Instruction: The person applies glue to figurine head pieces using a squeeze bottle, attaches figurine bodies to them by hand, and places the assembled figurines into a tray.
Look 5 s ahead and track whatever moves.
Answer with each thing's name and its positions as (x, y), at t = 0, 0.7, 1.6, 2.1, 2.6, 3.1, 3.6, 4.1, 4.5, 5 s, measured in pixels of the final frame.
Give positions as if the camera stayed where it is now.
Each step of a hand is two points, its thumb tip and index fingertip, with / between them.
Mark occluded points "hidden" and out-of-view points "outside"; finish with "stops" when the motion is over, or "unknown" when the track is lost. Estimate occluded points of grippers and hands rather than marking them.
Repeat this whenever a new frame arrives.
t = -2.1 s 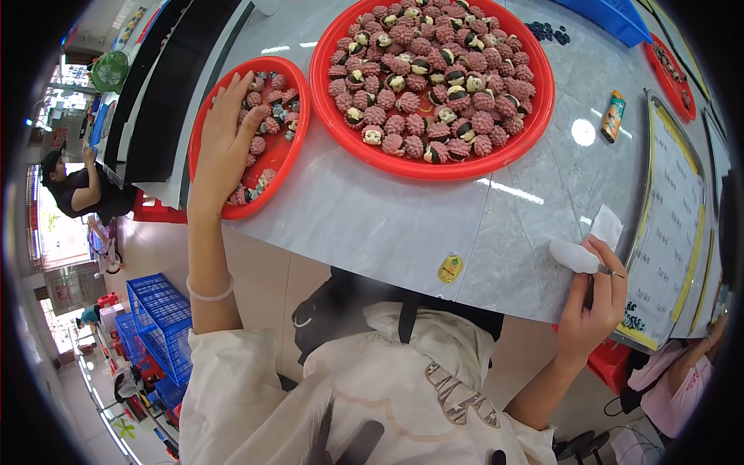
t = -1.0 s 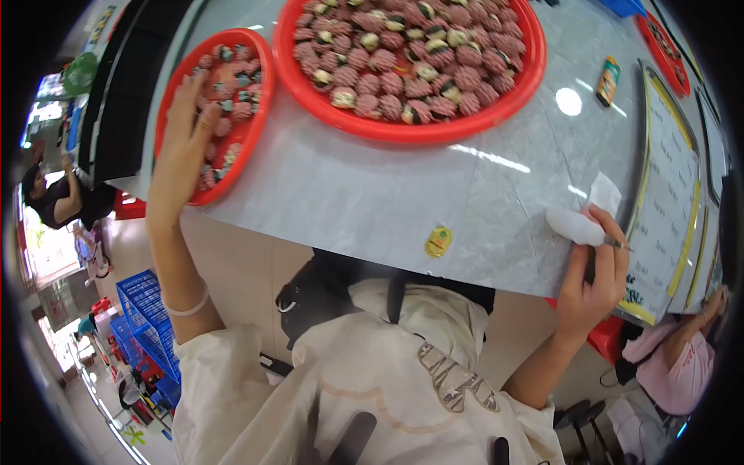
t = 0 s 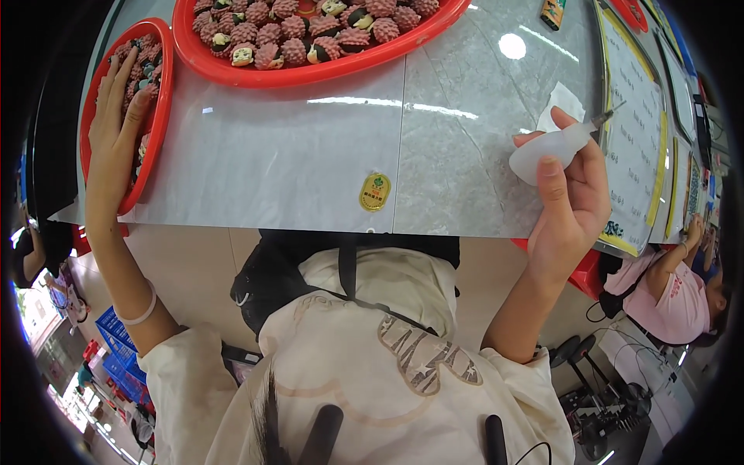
translucent glue squeeze bottle: (551, 151) (555, 154) (568, 163) (591, 182) (611, 200) (600, 203) (596, 235) (636, 220) (560, 107) (558, 125)
left hand: (143, 87)/(136, 53) (142, 75)/(141, 42) outside (358, 135)/(368, 107) (483, 211)/(469, 156) (485, 199)/(473, 146) (486, 205)/(473, 155) (489, 204)/(477, 161) (469, 205)/(463, 169) (475, 209)/(471, 171)
right hand: (556, 153)/(558, 118) (568, 160)/(576, 120) (558, 170)/(571, 126) (590, 195)/(582, 151) (647, 237)/(616, 171) (642, 246)/(613, 178) (634, 245)/(616, 170) (644, 258)/(647, 213) (513, 131)/(567, 94) (520, 142)/(541, 105)

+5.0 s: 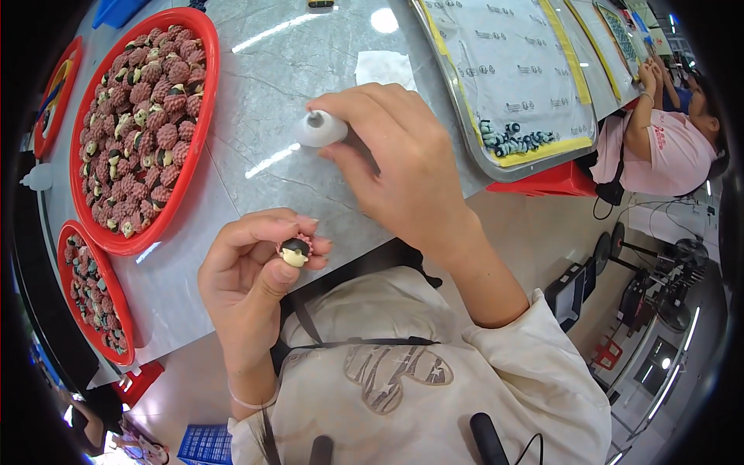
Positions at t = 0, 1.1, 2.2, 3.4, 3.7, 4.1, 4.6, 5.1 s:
translucent glue squeeze bottle: (321, 128) (290, 152) (290, 152) (290, 152) (290, 152) (350, 181) (389, 198) (397, 262)
pink-capped figurine head: (295, 250) (307, 292) (299, 287) hidden hidden hidden hidden hidden
pink-capped figurine head: hidden hidden hidden (126, 249) (218, 258) (244, 272) (273, 261) (273, 266)
small blue figurine body: hidden (426, 234) (313, 288) hidden hidden hidden hidden hidden
left hand: (293, 265)/(287, 227) (307, 308)/(306, 253) (317, 318)/(296, 262) (136, 262)/(118, 228) (224, 270)/(218, 231) (232, 291)/(242, 236) (258, 276)/(267, 221) (263, 281)/(273, 229)
right hand: (344, 149)/(325, 108) (452, 239)/(442, 193) (328, 294)/(321, 288) (365, 147)/(360, 105) (301, 194)/(273, 145) (381, 197)/(377, 113) (453, 196)/(424, 105) (470, 317)/(452, 197)

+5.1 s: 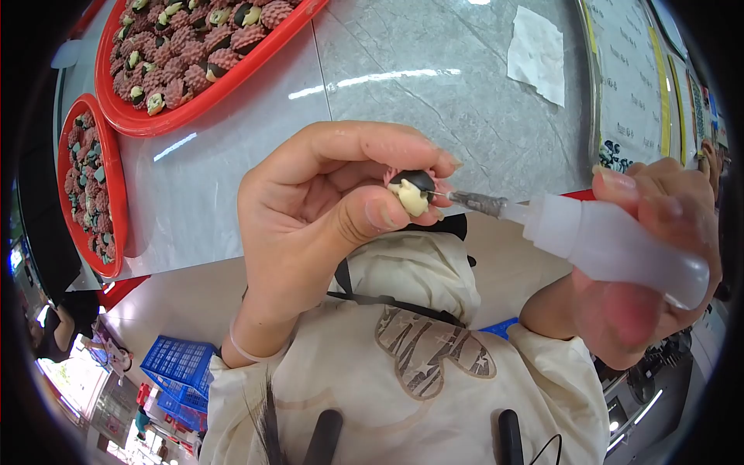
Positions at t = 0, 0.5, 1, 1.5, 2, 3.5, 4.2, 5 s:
translucent glue squeeze bottle: (610, 242) (532, 73) (490, 67) (490, 67) (490, 67) (490, 67) (490, 67) (558, 109)
pink-capped figurine head: (412, 191) (421, 193) (417, 186) (426, 194) (469, 244) hidden hidden hidden
pink-capped figurine head: hidden hidden hidden hidden hidden hidden (188, 24) (393, 163)
small blue figurine body: hidden hidden (616, 145) (633, 176) (569, 234) hidden hidden hidden
left hand: (413, 209)/(408, 142) (406, 211)/(409, 154) (412, 202)/(403, 149) (411, 214)/(411, 151) (473, 267)/(459, 183) (59, 197)/(53, 161) (201, 25)/(188, 7) (393, 177)/(389, 139)
right hand: (616, 315)/(655, 199) (514, 103)/(566, 65) (627, 156)/(629, 140) (652, 175)/(637, 151) (608, 252)/(578, 201) (551, 280)/(569, 181) (579, 174)/(595, 141) (547, 138)/(537, 76)

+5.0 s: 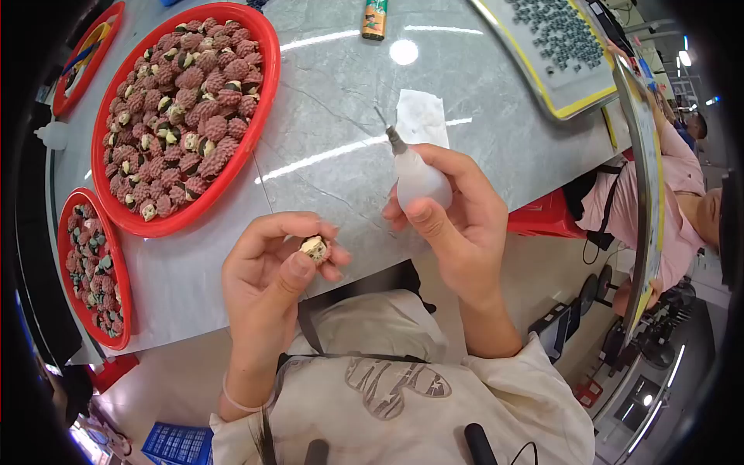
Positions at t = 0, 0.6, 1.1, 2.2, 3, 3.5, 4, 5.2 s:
translucent glue squeeze bottle: (420, 181) (427, 193) (435, 191) (466, 215) (444, 266) (351, 156) (345, 158) (345, 158)
pink-capped figurine head: (314, 249) (336, 258) (346, 259) (343, 252) (340, 252) (338, 255) (340, 260) (342, 263)
metal tray with yellow-edged mat: (552, 46) (552, 46) (552, 46) (552, 46) (552, 46) (552, 46) (509, 48) (542, 113)
left hand: (312, 258)/(311, 233) (339, 272)/(336, 238) (349, 271)/(340, 233) (341, 263)/(340, 220) (339, 264)/(335, 222) (337, 266)/(329, 232) (339, 267)/(336, 236) (345, 266)/(334, 242)
right hand: (413, 206)/(411, 155) (428, 220)/(435, 164) (431, 216)/(442, 164) (532, 218)/(483, 168) (484, 316)/(497, 218) (365, 180)/(383, 139) (505, 154)/(508, 131) (504, 240)/(510, 225)

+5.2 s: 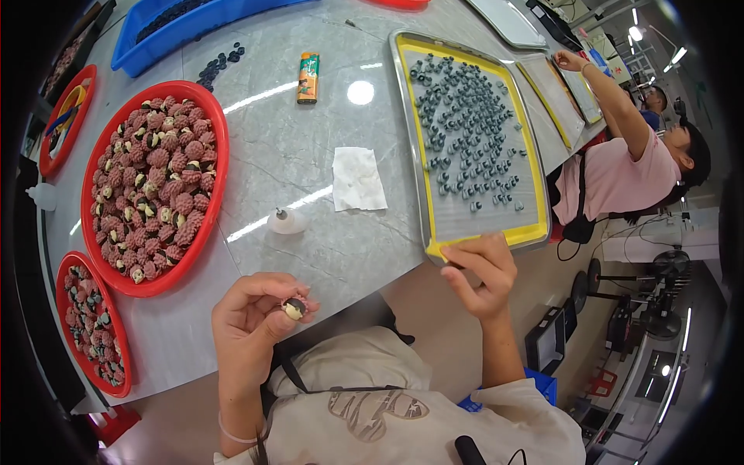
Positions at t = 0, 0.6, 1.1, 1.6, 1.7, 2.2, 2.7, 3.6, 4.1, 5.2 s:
metal tray with yellow-edged mat: (468, 139) (452, 147) stops
pile of blue figurine bodies: (464, 128) (464, 128) (449, 124) (444, 126) (443, 124) (441, 128) (430, 141) (445, 151) (431, 175) (445, 191)
right hand: (452, 266)/(455, 251) (517, 126)/(512, 110) (474, 83)/(470, 70) (443, 81)/(439, 58) (439, 82)/(434, 59) (408, 75)/(402, 52) (406, 103)/(394, 86) (434, 91)/(414, 71) (439, 154)/(415, 125) (446, 195)/(441, 185)

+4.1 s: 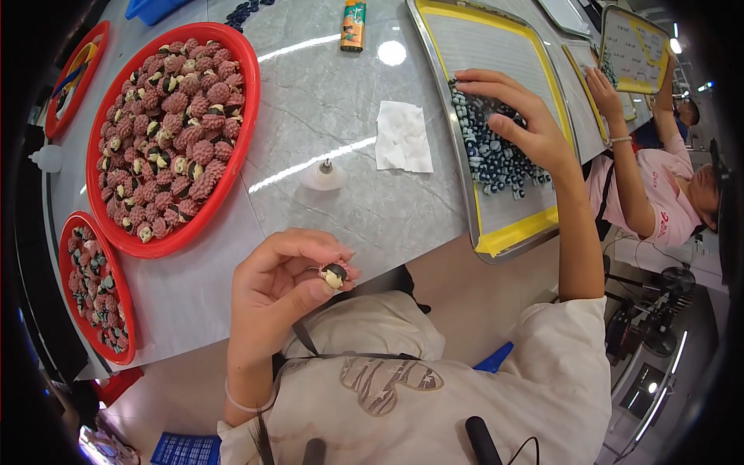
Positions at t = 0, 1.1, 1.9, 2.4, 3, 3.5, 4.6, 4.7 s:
metal tray with yellow-edged mat: (498, 116) (498, 116) (498, 116) (498, 116) (498, 116) (498, 116) (493, 109) (484, 99)
pile of blue figurine bodies: (498, 145) (506, 164) (502, 182) (510, 192) (509, 199) (514, 169) stops
right hand: (494, 124)/(469, 90) (494, 168)/(491, 157) (521, 142)/(498, 119) (532, 189)/(516, 159) (497, 140)/(479, 106) (527, 188)/(513, 158) (586, 186)/(588, 166) (576, 164)/(582, 146)

